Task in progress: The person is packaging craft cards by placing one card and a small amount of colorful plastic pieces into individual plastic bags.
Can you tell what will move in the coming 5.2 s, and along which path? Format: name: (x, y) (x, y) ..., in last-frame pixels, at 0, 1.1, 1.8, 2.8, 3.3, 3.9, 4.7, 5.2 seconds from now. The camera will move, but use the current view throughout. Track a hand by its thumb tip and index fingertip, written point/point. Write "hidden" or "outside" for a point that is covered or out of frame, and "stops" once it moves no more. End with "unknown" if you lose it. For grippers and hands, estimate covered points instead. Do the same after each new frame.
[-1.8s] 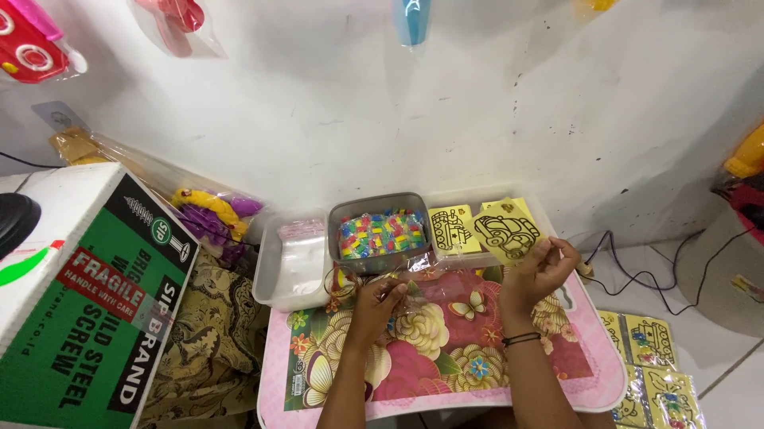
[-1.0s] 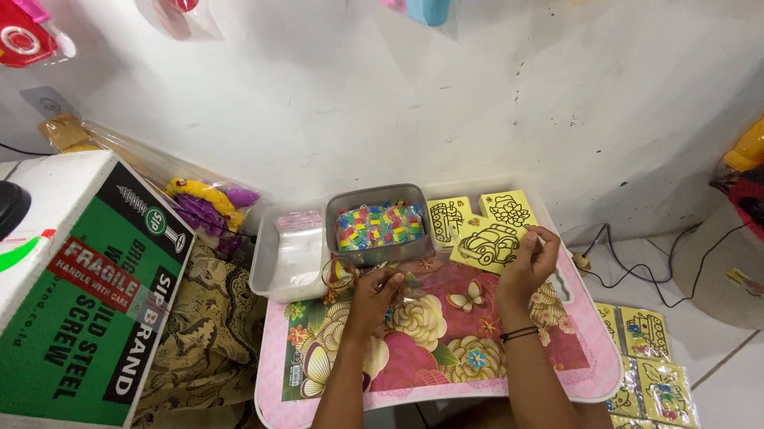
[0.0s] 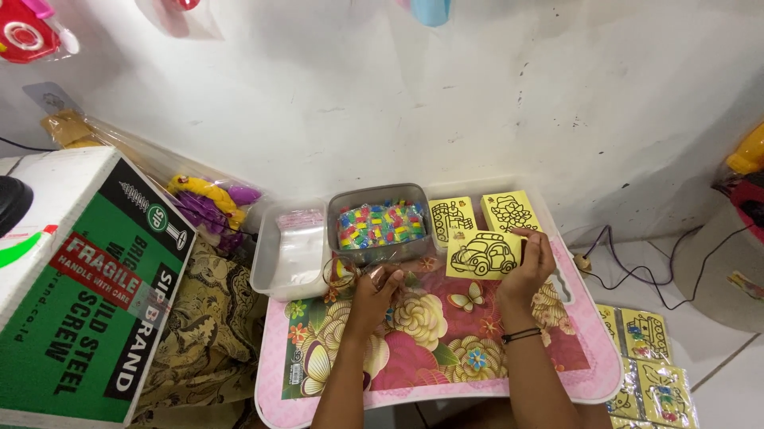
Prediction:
yellow card with car drawing: (482, 255) (421, 264) (415, 263) (405, 265) (401, 269) (402, 267) (407, 269) (408, 272)
clear plastic bag: (424, 273) (401, 263) (409, 262) (417, 264) (418, 267) (418, 266) (422, 269) (423, 270)
left hand: (398, 272)/(406, 276) (403, 278)/(400, 276) (401, 276)/(402, 263) (398, 275)/(400, 270) (391, 277)/(395, 270) (389, 277)/(395, 268) (394, 277)/(393, 261) (402, 281)/(387, 256)
right hand: (538, 236)/(518, 233) (447, 252)/(456, 231) (447, 254)/(464, 228) (473, 239)/(482, 225) (460, 255)/(452, 252) (454, 260)/(453, 255) (433, 265)/(439, 270) (433, 265)/(439, 269)

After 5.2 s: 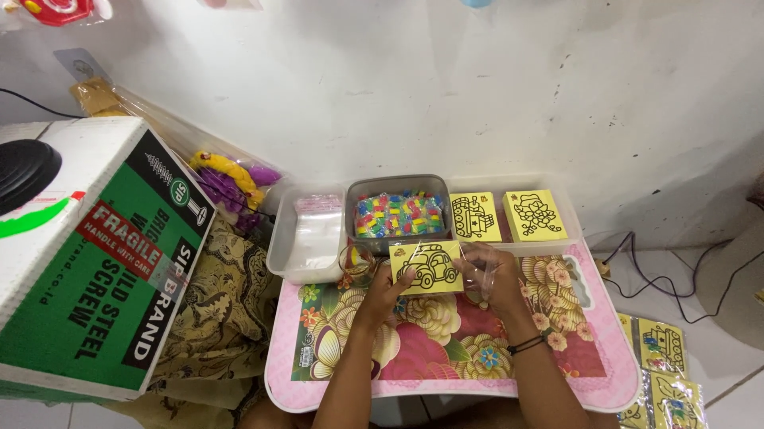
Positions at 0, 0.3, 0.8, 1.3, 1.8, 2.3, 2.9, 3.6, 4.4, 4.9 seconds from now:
small packet of colorful pieces: hidden hidden hidden hidden hidden hidden hidden (405, 206) (398, 199) (508, 243)
left hand: (418, 276)/(404, 249) (408, 260)/(417, 272) (400, 273)/(409, 261) (406, 265)/(413, 270) (394, 261)/(404, 276) (388, 261)/(390, 277) (400, 265)/(399, 282) (408, 272)/(412, 263) (408, 271)/(414, 274) (402, 267)/(416, 266)
right hand: (454, 262)/(460, 267) (456, 264)/(464, 272) (454, 266)/(463, 273) (466, 252)/(466, 236) (451, 284)/(449, 245) (456, 280)/(455, 237) (460, 276)/(464, 232) (414, 216)/(407, 209) (399, 202)/(399, 203) (521, 252)/(517, 232)

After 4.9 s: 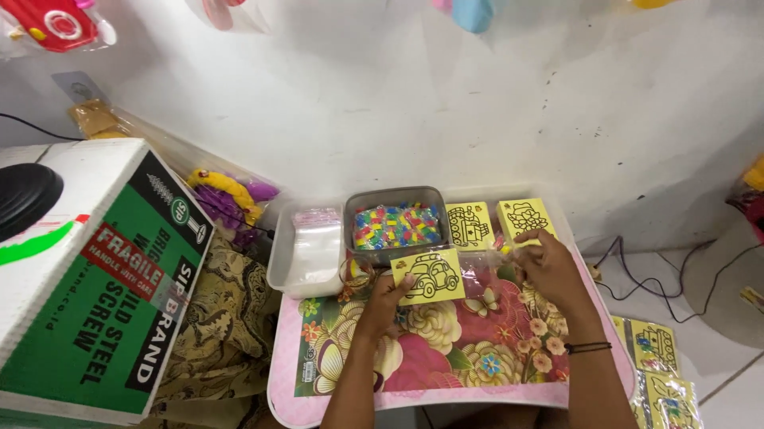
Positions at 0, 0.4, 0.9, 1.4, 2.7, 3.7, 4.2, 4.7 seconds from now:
yellow card with car drawing: (429, 276) (430, 279) (431, 284) (435, 290) (439, 296) stops
clear plastic bag: (446, 274) (449, 277) (448, 283) (448, 289) (453, 295) stops
small packet of colorful pieces: (506, 250) (495, 274) (451, 277) (452, 283) (427, 283) stops
left hand: (404, 276)/(418, 275) (403, 281)/(416, 278) (405, 287)/(412, 277) (412, 286)/(424, 296) (421, 296)/(421, 305) (425, 280)/(405, 311) (426, 281)/(402, 310) (427, 286)/(405, 311)
right hand: (520, 258)/(515, 239) (508, 277)/(501, 263) (468, 279)/(479, 262) (464, 280)/(467, 283) (446, 288)/(452, 285) (448, 287)/(446, 284) stops

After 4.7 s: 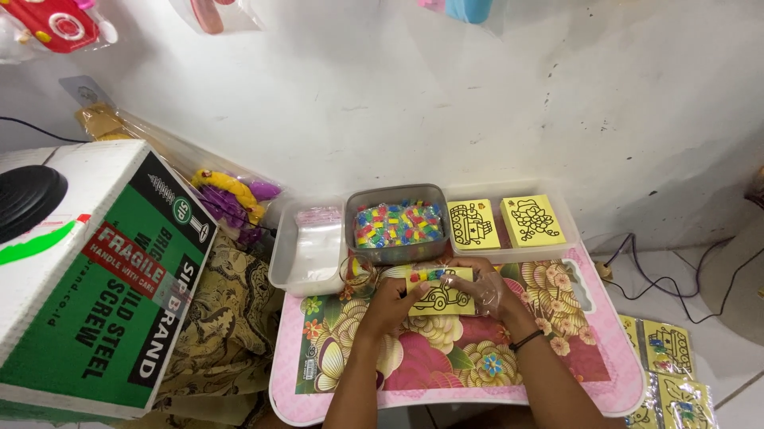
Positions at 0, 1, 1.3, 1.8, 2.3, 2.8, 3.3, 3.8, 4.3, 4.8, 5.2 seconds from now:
yellow card with car drawing: (439, 291) (440, 290) (440, 290) (434, 282) (452, 268) (445, 283) (446, 279) stops
clear plastic bag: (454, 291) (454, 290) (454, 290) (451, 281) (466, 274) stops
left hand: (425, 283)/(403, 308) (420, 284)/(428, 285) (419, 284)/(425, 280) (416, 278)/(422, 273) (406, 294)/(417, 295) (406, 299)/(411, 288) (410, 302)/(411, 287) (405, 307)/(407, 290) (383, 337)/(387, 317) (410, 306)/(412, 287) (411, 308)/(412, 287)
right hand: (448, 280)/(448, 277) (447, 275)/(446, 274) (445, 275)/(445, 274) (495, 258)/(486, 256) (382, 280)/(373, 268) (374, 286)/(375, 284) (361, 282)/(360, 279) (366, 284)/(362, 281) (361, 283)/(358, 280) (370, 289)/(366, 280) (366, 284)/(363, 280)

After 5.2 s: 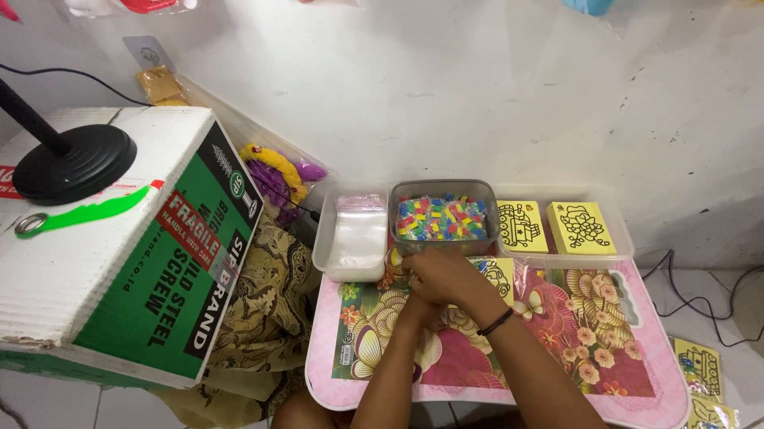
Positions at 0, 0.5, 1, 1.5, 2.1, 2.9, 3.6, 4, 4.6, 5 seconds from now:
small thin wooden stick: hidden hidden hidden (491, 249) (519, 259) (553, 272) (548, 274) stops
left hand: (446, 304)/(447, 283) (447, 303)/(444, 280) (452, 285)/(452, 266) (466, 276)/(465, 290) (460, 270)/(467, 283) (461, 267)/(467, 279) stops
right hand: (416, 276)/(410, 272) (412, 278)/(403, 271) (411, 266)/(403, 262) (491, 250)/(492, 252) (580, 274)/(584, 277) (569, 277)/(571, 277) (562, 287)/(567, 285) (569, 278)/(573, 280) stops

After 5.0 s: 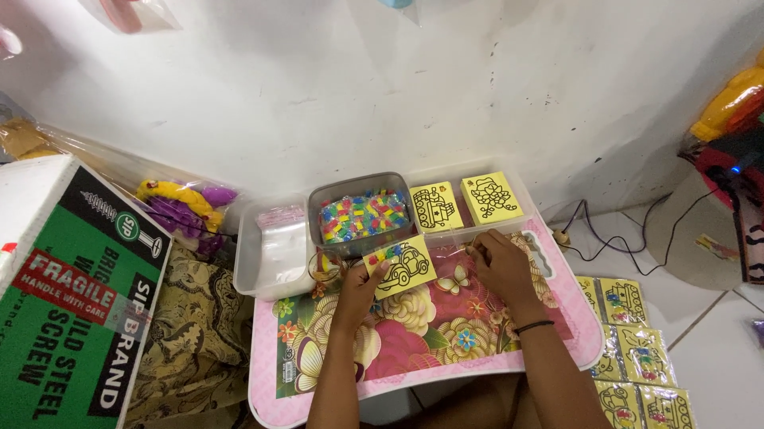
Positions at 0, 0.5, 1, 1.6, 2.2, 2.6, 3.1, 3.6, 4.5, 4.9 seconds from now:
yellow card with car drawing: (399, 266) (399, 266) (400, 264) (400, 265) (400, 265) (398, 263) (398, 266) (397, 264) (424, 276) (424, 276)
clear plastic bag: (415, 261) (415, 261) (416, 260) (417, 260) (416, 260) (414, 259) (415, 261) (413, 259) (438, 275) (439, 276)
small packet of colorful pieces: (384, 255) (383, 254) (384, 254) (385, 254) (384, 254) (382, 253) (382, 254) (380, 252) (410, 260) (410, 260)
small thin wooden stick: (454, 253) (456, 251) (460, 245) (458, 245) (465, 245) (453, 246) (464, 241) hidden hidden hidden
left hand: (378, 266)/(390, 269) (377, 265)/(389, 272) (378, 265)/(389, 270) (378, 266)/(390, 273) (377, 263)/(388, 274) (376, 260)/(386, 278) (377, 262)/(388, 272) (374, 259)/(383, 274) (410, 268)/(407, 290) (412, 279)/(416, 280)
right hand: (472, 253)/(476, 252) (471, 260)/(469, 253) (472, 249)/(469, 247) (468, 246)/(470, 245) (472, 244)/(473, 245) (465, 258)/(456, 251) (466, 244)/(469, 225) (459, 250)/(459, 241) (441, 279)/(442, 273) (440, 287)/(440, 280)

